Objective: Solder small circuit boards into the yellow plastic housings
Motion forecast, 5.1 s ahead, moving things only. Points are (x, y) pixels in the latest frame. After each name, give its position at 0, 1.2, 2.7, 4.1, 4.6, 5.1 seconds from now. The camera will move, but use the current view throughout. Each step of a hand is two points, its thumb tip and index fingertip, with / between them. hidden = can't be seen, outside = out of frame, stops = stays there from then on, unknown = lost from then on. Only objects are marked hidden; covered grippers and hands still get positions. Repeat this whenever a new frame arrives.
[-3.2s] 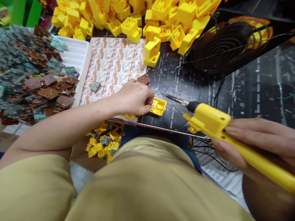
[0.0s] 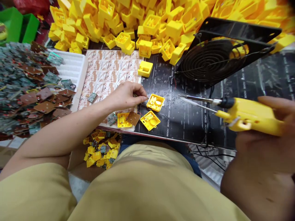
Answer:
yellow soldering gun: (256, 118) (187, 119) hidden (204, 115) (219, 120) (237, 125)
left hand: (146, 100)/(145, 100) (148, 97)/(147, 99) (144, 105)/(144, 106) (144, 105)/(144, 106) (151, 130)/(160, 112) unknown
right hand: outside/(272, 98) (182, 124)/(190, 128) unknown

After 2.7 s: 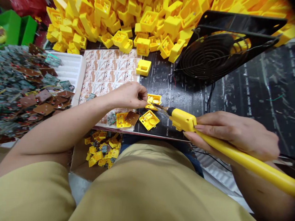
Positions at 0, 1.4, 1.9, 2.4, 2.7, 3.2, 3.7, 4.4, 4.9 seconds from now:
yellow soldering gun: hidden (203, 114) (219, 118) (238, 124) (251, 121) (251, 110) (213, 103) (174, 95) (179, 108)
yellow plastic housing: hidden hidden hidden hidden hidden hidden (135, 110) (132, 107) (147, 114)
yellow plastic housing: hidden hidden hidden hidden hidden (152, 97) (154, 99) (165, 112) (164, 117)
left hand: (143, 104)/(143, 105) (142, 104)/(143, 105) (150, 129)/(160, 111) unknown

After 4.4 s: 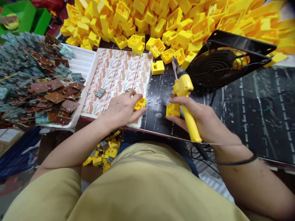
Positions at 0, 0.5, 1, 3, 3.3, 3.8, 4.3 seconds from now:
yellow soldering gun: (184, 95) (186, 108) (182, 103) (199, 131) (193, 131) (196, 130) (228, 110)
yellow plastic housing: (140, 104) (155, 112) (155, 112) (158, 113) stops
yellow plastic housing: (173, 110) (171, 116) stops
left hand: (146, 110)/(139, 98) (147, 110)/(146, 96) (92, 65)/(99, 66) (147, 114)/(146, 115) stops
right hand: (168, 115)/(168, 102) (172, 124)/(176, 111) (162, 122)/(165, 106) (209, 141)/(205, 137) (193, 139)/(201, 137) (196, 140)/(203, 138) (199, 130)/(205, 108)

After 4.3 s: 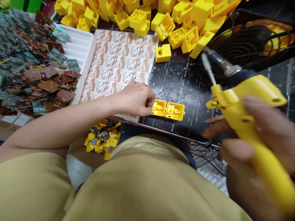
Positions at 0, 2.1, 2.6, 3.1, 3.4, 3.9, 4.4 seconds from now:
yellow soldering gun: (244, 110) hidden hidden hidden (206, 99) (221, 106) (263, 117)
yellow plastic housing: (159, 108) (155, 107) (140, 110) (140, 110) (140, 110) hidden hidden
small wired circuit board: hidden hidden hidden (35, 5) (146, 80) (170, 114) (183, 111)
left hand: (148, 108)/(147, 109) (147, 101)/(146, 103) (131, 90)/(131, 87) (47, 12)/(40, 11) (150, 87)/(153, 72) (171, 102)/(179, 99) (174, 101)/(176, 95)

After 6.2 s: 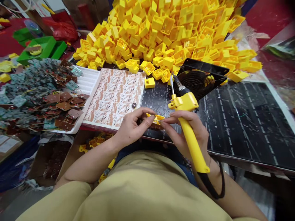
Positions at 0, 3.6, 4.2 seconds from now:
yellow soldering gun: (184, 109) (190, 134) (182, 137)
left hand: (155, 119)/(156, 118) (149, 116)/(149, 118) (150, 116)/(149, 118)
right hand: (162, 124)/(171, 116) (188, 141)/(194, 133) (183, 144)/(189, 144)

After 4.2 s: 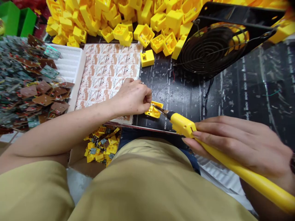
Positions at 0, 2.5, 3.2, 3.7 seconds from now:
yellow soldering gun: (188, 130) (220, 97) (189, 102) (175, 98)
yellow plastic housing: hidden (172, 105) (166, 118) (167, 115)
yellow plastic housing: (147, 58) (147, 106) (150, 110) (157, 109)
yellow plastic housing: hidden (124, 89) (126, 94) (138, 103)
left hand: (148, 103)/(147, 105) (148, 109)/(161, 93) (132, 105)/(127, 89) (139, 91)/(138, 95)
right hand: (188, 139)/(197, 141) (196, 115)/(206, 96) (163, 124)/(167, 110) (159, 117)/(158, 107)

